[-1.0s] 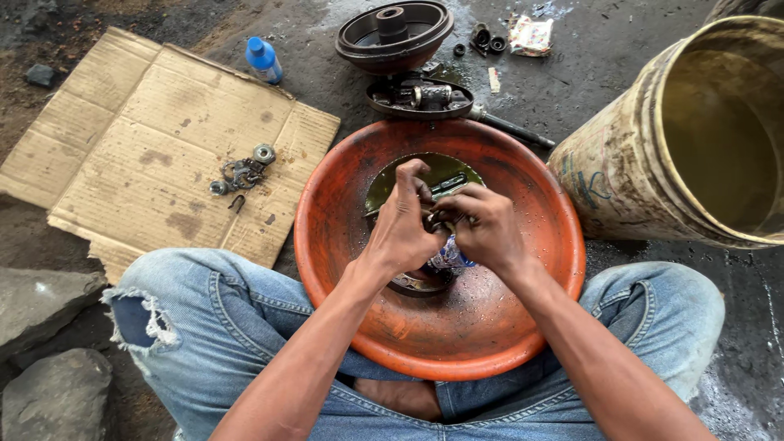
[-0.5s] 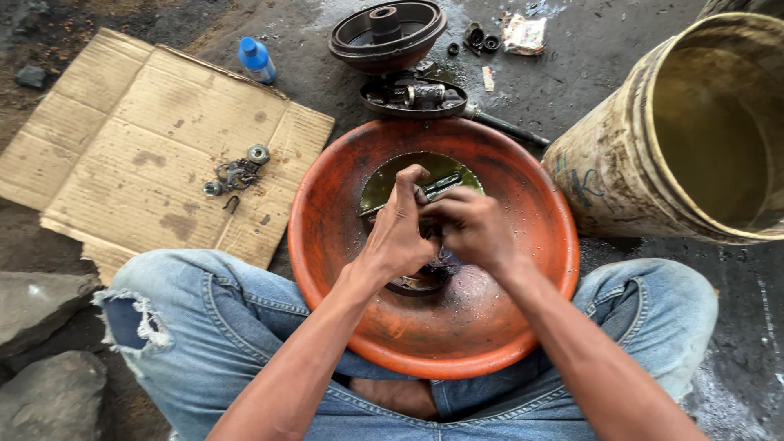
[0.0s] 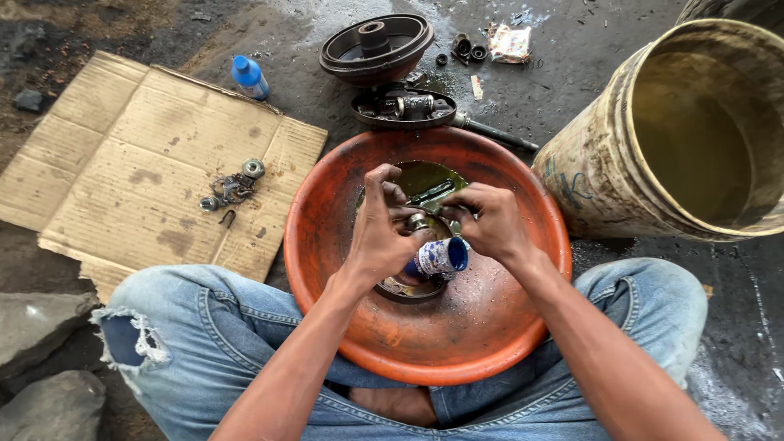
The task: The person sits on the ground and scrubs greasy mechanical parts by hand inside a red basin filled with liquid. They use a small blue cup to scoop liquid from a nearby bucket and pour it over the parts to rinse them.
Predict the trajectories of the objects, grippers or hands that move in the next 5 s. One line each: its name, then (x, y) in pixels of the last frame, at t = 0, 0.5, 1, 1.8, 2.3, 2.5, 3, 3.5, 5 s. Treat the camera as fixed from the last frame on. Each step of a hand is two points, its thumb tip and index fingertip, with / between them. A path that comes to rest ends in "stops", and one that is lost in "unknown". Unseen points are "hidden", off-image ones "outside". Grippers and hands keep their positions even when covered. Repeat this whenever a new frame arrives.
small greasy metal part: (418, 222) (418, 225) (421, 226) (420, 219) (416, 221) (416, 216) (386, 217) (385, 224) (398, 223)
small blue patterned cup: (440, 256) (440, 256) (440, 256) (440, 256) (440, 256) (440, 256) (440, 256) (420, 289) (417, 237)
left hand: (433, 234)/(399, 173) (425, 229)/(418, 177) (424, 233)/(424, 181) (428, 228)/(411, 168) (427, 226)/(412, 171) (424, 222)/(415, 173) (381, 197)/(385, 200) (382, 206)/(388, 207) (398, 216)/(413, 217)
right hand: (453, 212)/(442, 202) (439, 219)/(426, 213) (436, 222)/(427, 215) (444, 215)/(432, 206) (445, 217)/(429, 207) (441, 213)/(435, 205) (471, 265)/(463, 241) (433, 291)/(424, 261) (443, 255)/(438, 209)

